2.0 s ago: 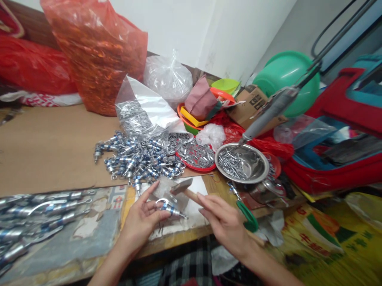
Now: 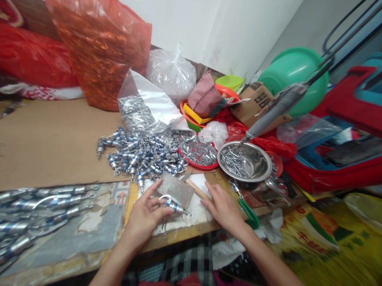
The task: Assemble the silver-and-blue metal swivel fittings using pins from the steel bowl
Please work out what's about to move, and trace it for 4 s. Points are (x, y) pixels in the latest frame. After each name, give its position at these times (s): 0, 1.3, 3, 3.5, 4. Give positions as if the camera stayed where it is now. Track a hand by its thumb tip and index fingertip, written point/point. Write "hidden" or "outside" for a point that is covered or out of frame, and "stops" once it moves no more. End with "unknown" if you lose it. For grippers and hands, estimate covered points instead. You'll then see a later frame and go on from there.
silver-and-blue swivel fitting: (173, 205) (176, 208) hidden hidden (184, 213)
left hand: (175, 207)/(160, 180) (174, 206)/(176, 206) unknown
right hand: (204, 199)/(202, 185) (203, 161)/(198, 158) (249, 182)/(246, 181) (246, 160)/(245, 157) (224, 188)/(220, 180)

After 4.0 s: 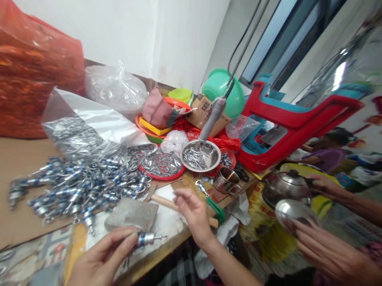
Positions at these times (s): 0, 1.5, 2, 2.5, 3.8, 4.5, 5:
wooden-handled hammer: (178, 208) (178, 208) (178, 208) (178, 208) (179, 211) (186, 230) (184, 209)
silver-and-blue swivel fitting: (145, 239) (131, 238) (134, 232) (132, 234) (131, 234) (133, 235) hidden
left hand: (136, 237)/(136, 234) (134, 237)/(117, 217) (135, 232)/(115, 214) stops
right hand: (181, 198)/(178, 191) (163, 174)/(159, 173) (158, 171)/(159, 167) (159, 170)/(157, 171) (170, 207)/(165, 195) (182, 232)/(160, 223) (177, 209)/(173, 200)

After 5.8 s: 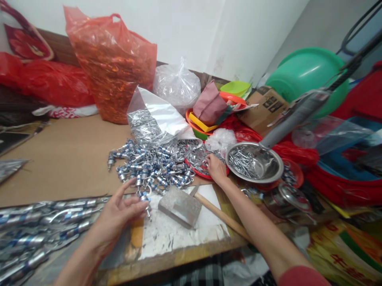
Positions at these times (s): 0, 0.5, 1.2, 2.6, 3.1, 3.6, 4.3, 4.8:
wooden-handled hammer: (220, 214) (220, 214) (220, 214) (220, 214) (220, 214) (220, 214) (224, 215) (231, 240)
silver-and-blue swivel fitting: (144, 199) (175, 207) (184, 217) (182, 224) (181, 222) (177, 220) stops
left hand: (150, 200)/(139, 178) (175, 211)/(172, 202) (172, 215)/(173, 215) (184, 219)/(163, 195) (183, 221)/(158, 192) (183, 223)/(158, 191) stops
right hand: (207, 160)/(204, 159) (182, 206)/(179, 202) (182, 227)/(183, 210) (203, 162)/(203, 160) (193, 186)/(190, 187) (183, 222)/(175, 224) (214, 212)/(212, 204) (221, 235)/(202, 218)

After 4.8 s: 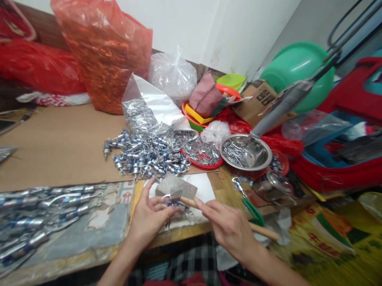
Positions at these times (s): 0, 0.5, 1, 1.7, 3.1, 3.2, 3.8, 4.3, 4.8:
wooden-handled hammer: (222, 216) (222, 214) (221, 199) (221, 199) (221, 199) (221, 199) hidden hidden (221, 205)
left hand: (179, 206)/(154, 179) (179, 204)/(157, 180) (170, 197)/(170, 202) (170, 199)/(172, 195) (177, 204)/(166, 186) (176, 202)/(163, 184) (175, 201)/(159, 182) stops
right hand: (214, 213)/(197, 198) (211, 209)/(199, 194) (206, 155)/(204, 155) (191, 173)/(186, 173) (194, 176)/(190, 176) (205, 158)/(200, 155) (194, 168)/(190, 168) (174, 198)/(169, 198) (209, 197)/(208, 189)

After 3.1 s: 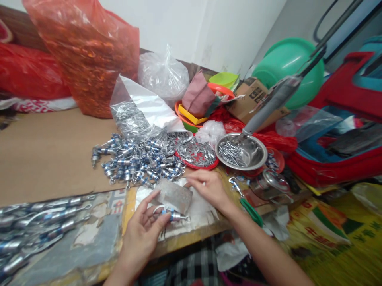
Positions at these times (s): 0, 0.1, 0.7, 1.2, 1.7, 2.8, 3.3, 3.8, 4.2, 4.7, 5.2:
silver-and-blue swivel fitting: (173, 215) (172, 214) (171, 211) (170, 213) (170, 212) (169, 203) (170, 205) (166, 213) (172, 216) (167, 214) (166, 211)
left hand: (170, 213)/(159, 193) (170, 210)/(156, 190) (169, 210)/(152, 189) (169, 210)/(152, 189) (168, 210)/(152, 190) (165, 203)/(164, 204) (166, 209)/(169, 202) (165, 215)/(169, 209) (165, 212)/(166, 217) (168, 216)/(158, 198) (167, 214)/(154, 196)
right hand: (189, 181)/(185, 180) (200, 160)/(195, 158) (189, 172)/(185, 172) (167, 206)/(162, 206) (206, 201)/(204, 192) (202, 170)/(198, 169) (199, 156)/(197, 156) (175, 209)/(163, 214) (184, 226)/(170, 223) (183, 194)/(179, 194) (201, 160)/(196, 157)

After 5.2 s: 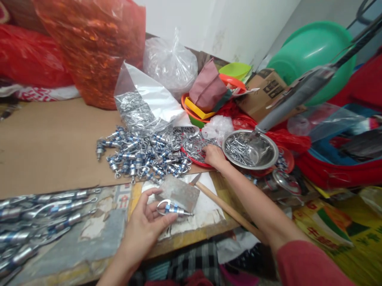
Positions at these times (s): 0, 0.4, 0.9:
right hand: (207, 157)/(203, 153) (183, 193)/(177, 195) (182, 209)/(168, 207)

